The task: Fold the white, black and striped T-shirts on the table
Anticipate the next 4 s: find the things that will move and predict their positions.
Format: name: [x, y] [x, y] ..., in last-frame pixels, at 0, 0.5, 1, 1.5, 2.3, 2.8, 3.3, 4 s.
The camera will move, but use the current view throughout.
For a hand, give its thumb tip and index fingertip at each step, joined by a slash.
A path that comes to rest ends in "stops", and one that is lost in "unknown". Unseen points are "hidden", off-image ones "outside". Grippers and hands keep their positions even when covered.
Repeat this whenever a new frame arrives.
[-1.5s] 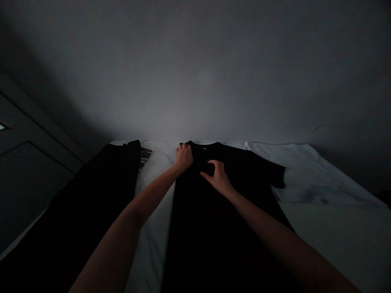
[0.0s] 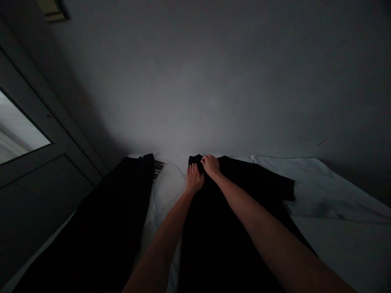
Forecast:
black crew-neck T-shirt: [229, 220] [230, 212] [230, 224] [230, 224] [249, 254] [251, 258] [249, 247] [232, 224]
left hand: [201, 174]/[195, 165] [202, 175]/[196, 166] [199, 175]/[198, 166] [201, 239]/[200, 221] outside outside outside [201, 197]/[200, 186]
right hand: [202, 161]/[203, 160] [192, 157]/[190, 156] [199, 179]/[199, 170] [203, 226]/[197, 210] outside outside outside/[175, 264] [189, 170]/[189, 163]

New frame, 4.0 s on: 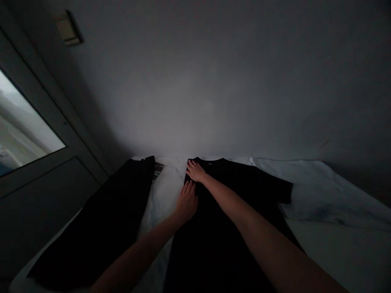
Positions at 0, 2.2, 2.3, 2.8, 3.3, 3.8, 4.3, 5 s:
black crew-neck T-shirt: [226, 224] [212, 236] [210, 233] [210, 224] [201, 218] [201, 232] [212, 231] [214, 244]
right hand: [187, 171]/[187, 164] [258, 254]/[247, 242] [257, 253]/[243, 238] [242, 236]/[240, 234] [231, 186]/[235, 178] [234, 188]/[235, 179] outside outside

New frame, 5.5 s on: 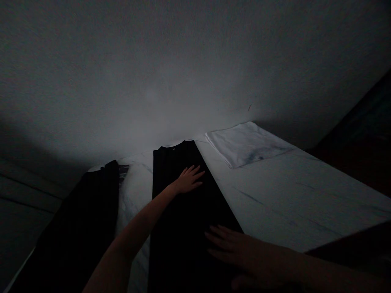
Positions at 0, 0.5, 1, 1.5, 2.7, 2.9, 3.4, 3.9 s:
black crew-neck T-shirt: [188, 208] [188, 208] [188, 208] [188, 208] [188, 210] [185, 183] [186, 186] [184, 181]
left hand: [200, 182]/[205, 174] [173, 161]/[169, 162] [174, 166]/[176, 157] [176, 235]/[178, 211] [136, 213]/[140, 206] [150, 159]/[151, 158] [155, 161]/[152, 159] [171, 170]/[169, 160]
right hand: [232, 284]/[207, 253] [182, 151]/[184, 145] [181, 165]/[180, 157] [219, 238]/[207, 212] [205, 175]/[206, 178] [191, 148]/[192, 149] [194, 148]/[196, 147] [180, 161]/[182, 152]

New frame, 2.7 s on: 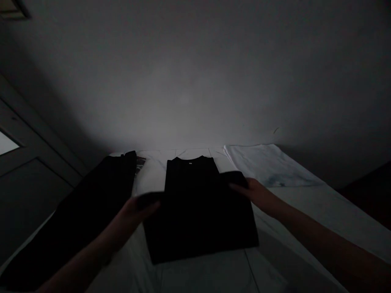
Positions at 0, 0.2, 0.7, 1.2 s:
black crew-neck T-shirt: [199, 216] [196, 189] [196, 192] [195, 187]
left hand: [158, 204]/[159, 198] [171, 157]/[171, 156] [171, 160]/[169, 157] [185, 172]/[185, 162]
right hand: [226, 185]/[224, 188] [210, 156]/[210, 157] [211, 157]/[213, 157] [196, 166]/[199, 158]

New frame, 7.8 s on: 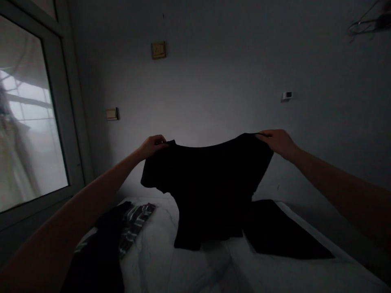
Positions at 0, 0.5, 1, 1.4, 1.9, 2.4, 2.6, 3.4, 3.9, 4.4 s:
black fitted wide-neck T-shirt: [208, 191] [199, 198] [201, 244] [199, 259] [200, 251] [200, 272] [200, 272] [200, 269] [197, 212] [201, 186]
left hand: [169, 146]/[165, 146] [156, 170]/[153, 168] [150, 177]/[147, 174] [168, 207]/[167, 207] [176, 199]/[176, 199] [170, 216]/[169, 209] [155, 258]/[151, 252] outside [147, 185]/[150, 184] [136, 173]/[135, 168]
right hand: [257, 131]/[255, 135] [279, 171]/[275, 177] [256, 177]/[257, 183] [224, 209]/[223, 211] [220, 201]/[220, 202] [226, 224]/[226, 217] [249, 282]/[247, 268] outside [246, 195]/[245, 194] [267, 177]/[263, 172]

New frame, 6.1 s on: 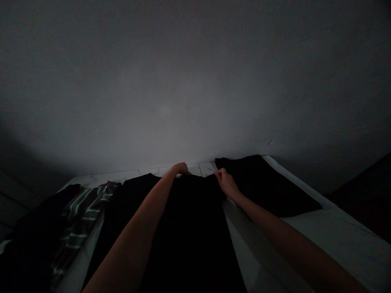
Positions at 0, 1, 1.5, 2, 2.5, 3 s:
black fitted wide-neck T-shirt: [168, 236] [178, 230] [178, 233] [173, 238] [180, 259] [180, 259]
left hand: [192, 172]/[187, 171] [181, 168]/[184, 165] [142, 175]/[140, 175] [149, 177]/[148, 173] [147, 207]/[145, 194] outside
right hand: [217, 173]/[217, 174] [207, 169]/[206, 167] [194, 174]/[196, 167] [183, 182]/[190, 174] [209, 213]/[214, 196] outside/[270, 288]

